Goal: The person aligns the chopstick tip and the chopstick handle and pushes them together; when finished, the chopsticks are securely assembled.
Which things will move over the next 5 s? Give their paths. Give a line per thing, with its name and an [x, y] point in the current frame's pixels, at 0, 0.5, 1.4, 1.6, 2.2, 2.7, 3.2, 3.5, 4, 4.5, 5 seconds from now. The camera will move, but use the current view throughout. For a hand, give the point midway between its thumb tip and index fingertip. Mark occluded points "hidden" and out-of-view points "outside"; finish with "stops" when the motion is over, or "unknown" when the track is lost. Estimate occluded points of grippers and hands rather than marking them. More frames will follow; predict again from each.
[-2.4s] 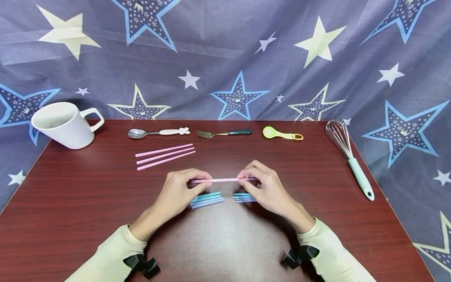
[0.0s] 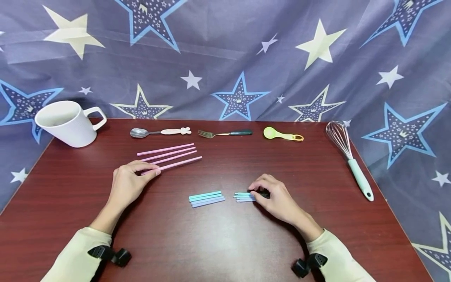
teal chopstick handle: [205, 194] [205, 194] [205, 194] [205, 194] [205, 194] [204, 196] [204, 195] [202, 192] [205, 181] [207, 184] [208, 185]
teal chopstick tip: [248, 193] [248, 193] [248, 193] [248, 193] [248, 193] [249, 194] [249, 195] [252, 191] [243, 177] [239, 182] [239, 182]
left hand: [155, 169] [153, 168] [154, 166] [165, 168] [203, 193] [203, 196] [203, 195] [202, 191] [203, 181] [206, 185] [206, 186]
right hand: [246, 191] [245, 193] [245, 194] [245, 194] [245, 194] [244, 196] [245, 195] [246, 191] [238, 178] [234, 182] [233, 183]

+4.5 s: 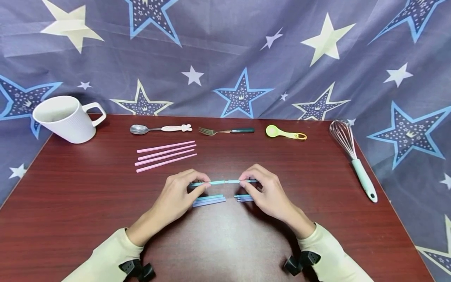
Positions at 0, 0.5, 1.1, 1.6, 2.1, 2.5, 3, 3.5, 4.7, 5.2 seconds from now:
teal chopstick handle: [208, 183] [209, 185] [209, 186] [209, 186] [209, 188] [209, 187] [171, 179] [163, 177] [156, 175] [156, 175]
teal chopstick tip: [241, 182] [241, 182] [240, 184] [239, 185] [239, 185] [239, 186] [205, 174] [192, 168] [186, 163] [186, 163]
left hand: [206, 184] [207, 186] [208, 187] [208, 187] [209, 189] [208, 188] [173, 179] [162, 176] [194, 193] [201, 200]
right hand: [235, 181] [235, 182] [233, 184] [232, 185] [232, 186] [233, 185] [245, 192] [245, 196] stops

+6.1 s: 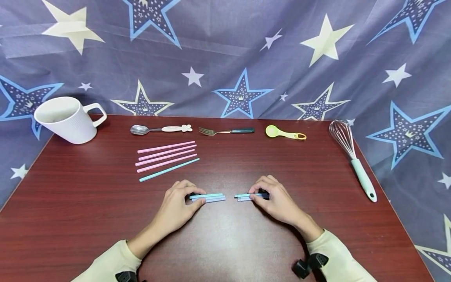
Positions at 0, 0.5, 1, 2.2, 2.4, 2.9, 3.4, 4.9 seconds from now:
teal chopstick handle: [206, 196] [205, 196] [201, 185] [208, 180] [208, 180] [209, 182] [209, 183] [208, 185]
teal chopstick tip: [249, 195] [249, 195] [254, 186] [242, 179] [242, 179] [242, 180] [242, 181] [239, 184]
left hand: [202, 198] [200, 195] [196, 185] [203, 180] [204, 180] [204, 182] [204, 183] [206, 187]
right hand: [245, 195] [245, 195] [250, 185] [239, 179] [238, 179] [237, 180] [236, 181] [232, 185]

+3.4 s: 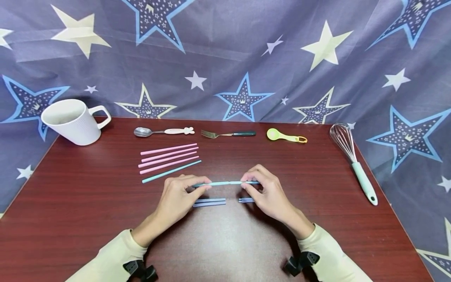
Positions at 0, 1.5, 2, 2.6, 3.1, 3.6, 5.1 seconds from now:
teal chopstick handle: [211, 184] [210, 187] [195, 187] [160, 179] stops
teal chopstick tip: [243, 183] [241, 185] [230, 184] [191, 170] stops
left hand: [206, 185] [208, 188] [188, 188] [154, 180] [152, 181] [152, 182] [209, 203]
right hand: [237, 183] [234, 187] [243, 184] [246, 196] [245, 198] stops

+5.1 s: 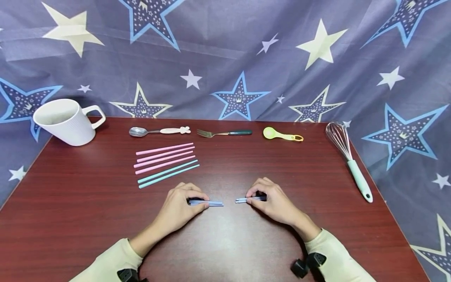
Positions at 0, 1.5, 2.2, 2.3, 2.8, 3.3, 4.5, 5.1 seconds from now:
blue chopstick handle: [205, 202] [207, 183] [207, 184] [207, 184] [209, 186] [209, 188] [164, 186] [158, 186]
blue chopstick tip: [249, 199] [240, 183] [239, 183] [240, 183] [240, 185] [239, 185] [196, 178] [189, 176]
left hand: [205, 202] [205, 184] [206, 185] [207, 185] [208, 187] [209, 188] [164, 186] [156, 184]
right hand: [242, 199] [234, 183] [233, 185] [233, 185] [232, 186] [231, 187] [243, 196] [242, 201]

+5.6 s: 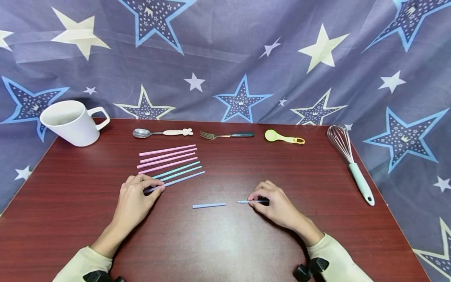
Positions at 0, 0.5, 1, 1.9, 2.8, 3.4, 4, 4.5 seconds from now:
blue chopstick handle: [209, 205] [209, 205] [210, 205] [207, 202] [208, 183] [211, 187] [213, 190] [213, 191]
blue chopstick tip: [251, 201] [251, 201] [254, 202] [253, 202] [252, 184] [248, 186] [246, 188] [245, 189]
left hand: [160, 185] [170, 186] [209, 202] [206, 202] [204, 183] [209, 187] [211, 190] [212, 192]
right hand: [244, 202] [245, 202] [245, 201] [245, 202] [245, 184] [242, 187] [240, 189] [239, 190]

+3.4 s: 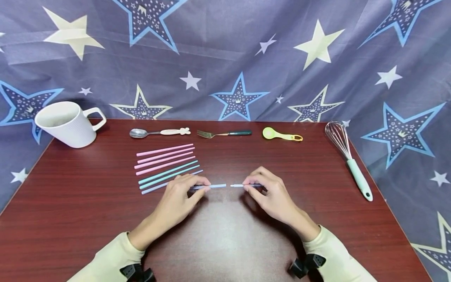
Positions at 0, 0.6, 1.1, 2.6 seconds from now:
left hand: [206, 186] [208, 189] [209, 191] [211, 195]

